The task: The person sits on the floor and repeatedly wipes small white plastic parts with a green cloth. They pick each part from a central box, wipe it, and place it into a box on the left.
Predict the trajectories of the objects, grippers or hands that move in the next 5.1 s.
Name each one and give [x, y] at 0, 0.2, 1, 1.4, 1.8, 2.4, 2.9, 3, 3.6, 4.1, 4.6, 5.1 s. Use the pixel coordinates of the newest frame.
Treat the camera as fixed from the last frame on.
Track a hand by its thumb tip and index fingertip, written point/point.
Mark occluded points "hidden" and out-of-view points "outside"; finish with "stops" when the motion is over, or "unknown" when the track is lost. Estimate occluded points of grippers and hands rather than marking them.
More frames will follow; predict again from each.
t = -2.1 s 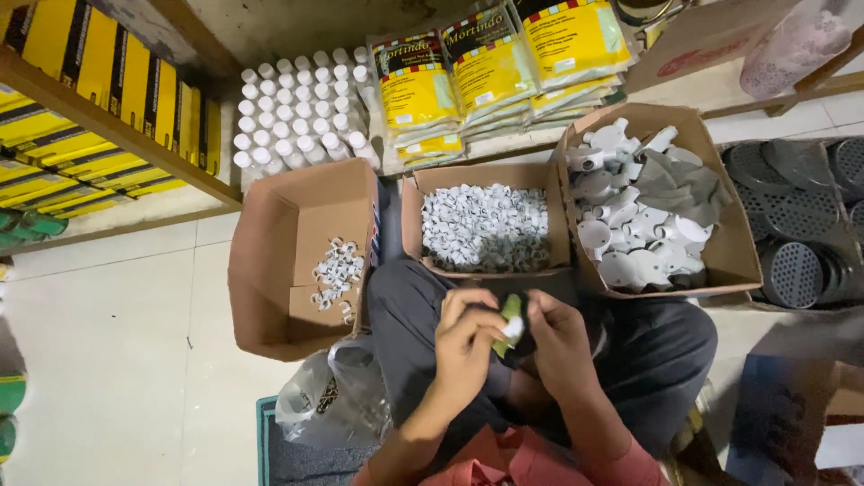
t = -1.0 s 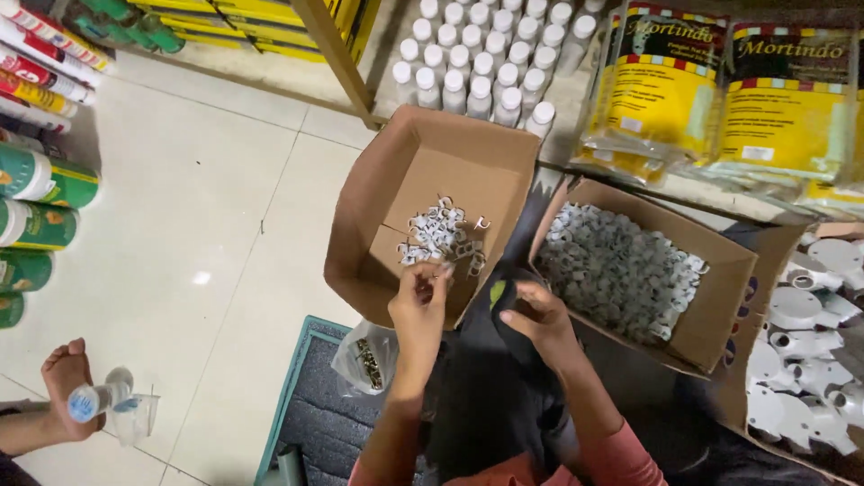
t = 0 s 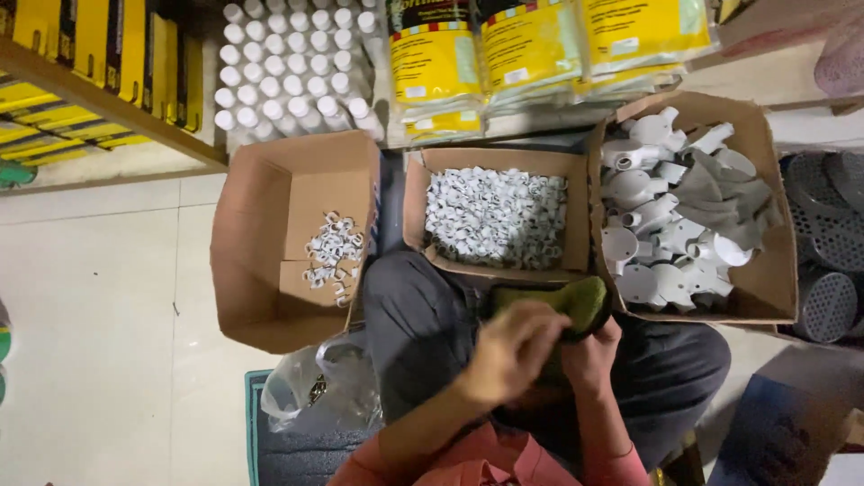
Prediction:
green cloth with black edge: [564, 305] [585, 308] [585, 301] [561, 299] [537, 352] [534, 371] [529, 372] [532, 380] [532, 390] [525, 374] [530, 375] [434, 325]
small white plastic clip: hidden hidden hidden [526, 265] [534, 352] [522, 387] [526, 381] [525, 369] [536, 398] [530, 402] [537, 422] [418, 337]
left hand: [551, 327]/[563, 321] [472, 216]/[469, 214] [487, 235]/[492, 232] [522, 267]/[518, 258] [512, 355]/[528, 345] [499, 373]/[509, 382] [519, 389]/[513, 373] [526, 385]/[528, 367] [531, 381]/[530, 399] [533, 404]/[519, 404] [534, 425]/[527, 417] [420, 338]/[417, 353]
right hand: [561, 314]/[567, 312] [583, 301]/[595, 298] [575, 278]/[579, 259] [570, 296]/[573, 262] [548, 347]/[533, 346] [536, 364]/[519, 359] [536, 367]/[531, 362] [551, 376]/[539, 371] [547, 374]/[531, 384] [545, 365]/[532, 368] [539, 352]/[524, 371] [446, 336]/[417, 317]

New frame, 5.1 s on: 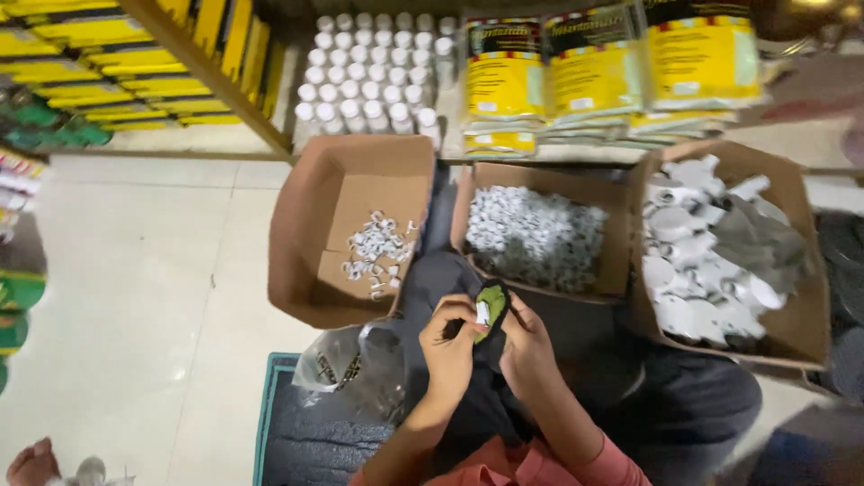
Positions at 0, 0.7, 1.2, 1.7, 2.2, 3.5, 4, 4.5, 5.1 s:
green cloth with black edge: [491, 309] [416, 302] [550, 338] [613, 317] [605, 299] [632, 361] [637, 350] [617, 375] [629, 378]
small white plastic clip: [482, 313] [374, 265] hidden hidden hidden hidden hidden hidden hidden
small white plastic clip: hidden hidden hidden hidden [564, 223] [671, 370] [651, 365] [638, 372] [624, 378]
left hand: [484, 315]/[480, 327] [376, 274]/[374, 270] [506, 293]/[511, 287] [523, 237]/[524, 221] [557, 229]/[573, 208] [628, 369]/[665, 361] [644, 385]/[650, 351] [641, 392]/[662, 377] [611, 363]/[619, 377]
right hand: [501, 322]/[477, 299] [423, 287]/[415, 281] [595, 303]/[578, 318] [625, 307]/[625, 285] [612, 294]/[609, 275] [629, 363]/[623, 353] [634, 356]/[625, 340] [613, 369]/[605, 338] [636, 385]/[606, 349]

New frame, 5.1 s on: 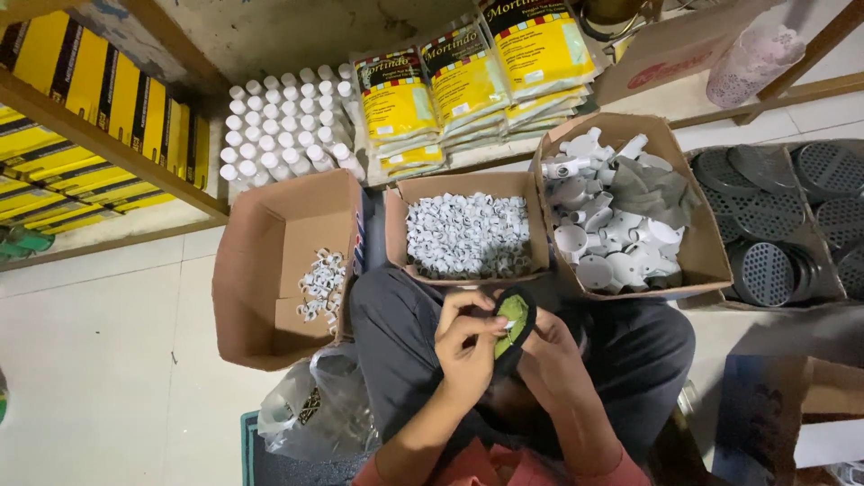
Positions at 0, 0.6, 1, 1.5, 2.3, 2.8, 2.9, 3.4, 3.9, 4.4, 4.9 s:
green cloth with black edge: [513, 324] [513, 326] [508, 328] [453, 325] [400, 317] [507, 325] [513, 322] [537, 289] [507, 300] [514, 333] [511, 341]
small white plastic clip: [508, 325] [513, 320] [476, 317] [434, 315] hidden hidden hidden hidden hidden hidden hidden
small white plastic clip: hidden hidden hidden hidden hidden hidden hidden hidden [492, 307] [507, 328] [504, 343]
left hand: [496, 315]/[502, 325] [492, 317]/[510, 313] [499, 334]/[511, 333] [419, 319]/[428, 325] [311, 307]/[291, 295] [447, 243]/[448, 234] [462, 245]/[463, 231] [469, 226]/[467, 226] [498, 283]/[502, 295] [495, 322]/[500, 322] [490, 337]/[498, 340]
right hand: [516, 328]/[492, 306] [522, 322]/[502, 303] [516, 321]/[496, 301] [456, 300]/[455, 327] [402, 293]/[393, 299] [531, 288]/[500, 290] [549, 291]/[515, 289] [549, 271]/[534, 274] [512, 291]/[507, 275] [520, 314]/[500, 325] [519, 326]/[511, 355]

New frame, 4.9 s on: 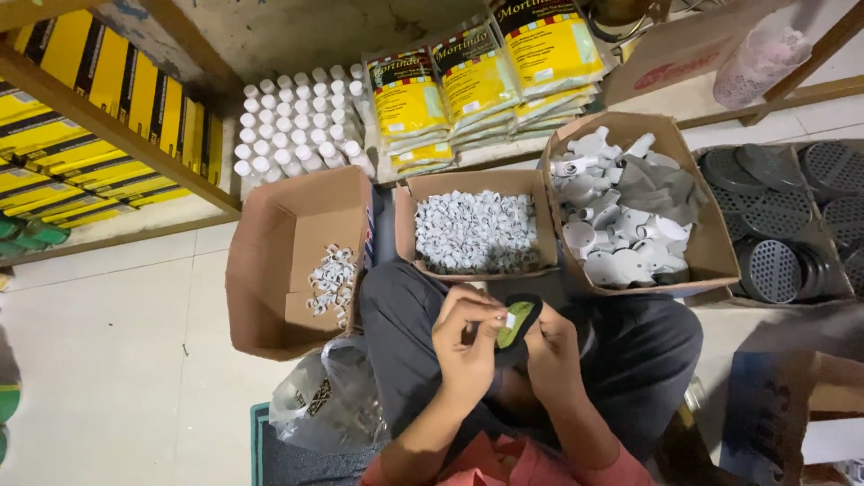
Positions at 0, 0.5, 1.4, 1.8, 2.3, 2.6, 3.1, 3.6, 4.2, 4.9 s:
green cloth with black edge: [516, 324] [510, 331] [520, 310] [501, 334] [505, 323] [510, 324] [442, 282] [363, 282] [414, 273] [539, 271]
small white plastic clip: [509, 321] [505, 316] [513, 301] [506, 304] [498, 306] [504, 312] [422, 278] [334, 287] hidden hidden
left hand: [496, 315]/[503, 319] [494, 310]/[502, 312] [502, 305]/[507, 308] [494, 301]/[499, 315] [487, 293]/[492, 310] [493, 300]/[499, 319] [411, 281]/[426, 289] [335, 292]/[337, 285] [414, 281]/[397, 268] [484, 231]/[485, 234]
right hand: [523, 309]/[516, 337] [517, 314]/[512, 337] [525, 314]/[518, 308] [504, 318]/[509, 322] [504, 310]/[499, 314] [521, 294]/[519, 326] [437, 277]/[434, 285] [352, 280]/[370, 273] [429, 278]/[423, 264] [539, 274]/[539, 261]

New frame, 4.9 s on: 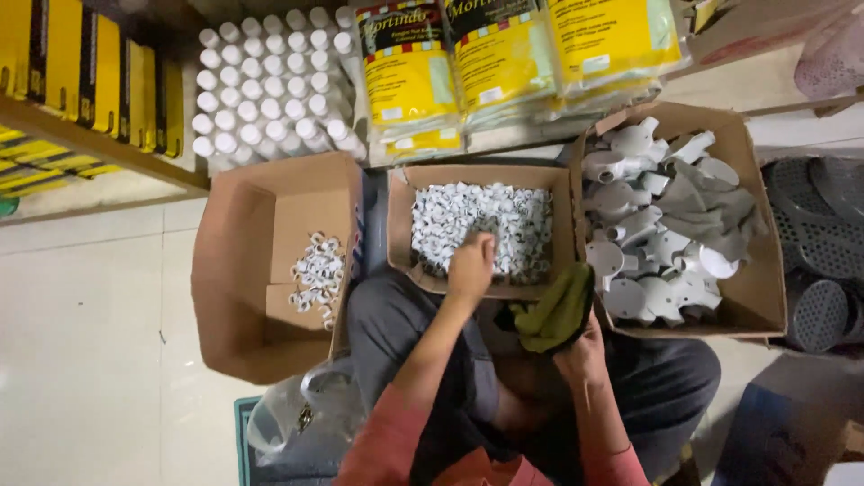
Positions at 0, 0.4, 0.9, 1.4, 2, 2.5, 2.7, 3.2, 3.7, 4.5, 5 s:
green cloth with black edge: [555, 311] [558, 294] [533, 340] [533, 409] [526, 397] [519, 399] [519, 381] [520, 404] [508, 415] [516, 388] [469, 366]
small white plastic clip: hidden hidden [525, 328] [535, 413] [527, 433] [518, 418] [519, 418] [518, 435] [514, 421] [509, 401] [455, 381]
left hand: [493, 243]/[494, 244] [482, 235]/[476, 220] [532, 313]/[530, 314] [532, 402]/[536, 404] [525, 430]/[537, 428] [521, 419]/[512, 417] [518, 416]/[518, 425] [521, 428]/[517, 434] [496, 412]/[498, 411] [501, 395]/[505, 411] [443, 379]/[450, 388]
right hand: [554, 313]/[557, 299] [554, 290]/[558, 276] [536, 312]/[532, 293] [534, 364]/[545, 392] [531, 372]/[519, 353] [527, 367]/[503, 369] [535, 353]/[509, 342] [531, 372]/[503, 376] [506, 411]/[496, 388] [529, 395]/[517, 393] [475, 360]/[464, 366]

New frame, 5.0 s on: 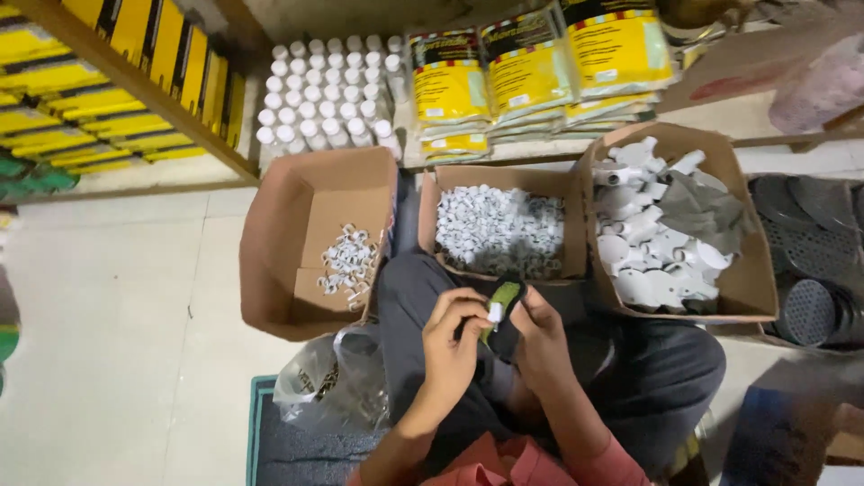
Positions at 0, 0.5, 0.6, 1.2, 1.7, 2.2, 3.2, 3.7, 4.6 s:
green cloth with black edge: [505, 305] [440, 303] [433, 299] [523, 295] [609, 277] [616, 296] [553, 327] [550, 351] [572, 337]
small white plastic clip: [494, 313] [346, 284] [337, 284] hidden hidden hidden hidden hidden hidden
left hand: [483, 311]/[489, 320] [342, 290]/[343, 284] [332, 287]/[331, 279] [497, 310]/[498, 310] [508, 238]/[511, 244] [503, 238]/[513, 232] [542, 319]/[554, 300] [545, 336]/[558, 348] [549, 337]/[555, 320]
right hand: [510, 300]/[500, 306] [453, 281]/[442, 299] [452, 296]/[431, 305] [527, 310]/[543, 292] [623, 286]/[626, 277] [633, 304]/[638, 294] [565, 322]/[566, 307] [551, 349]/[558, 360] [570, 344]/[581, 340]

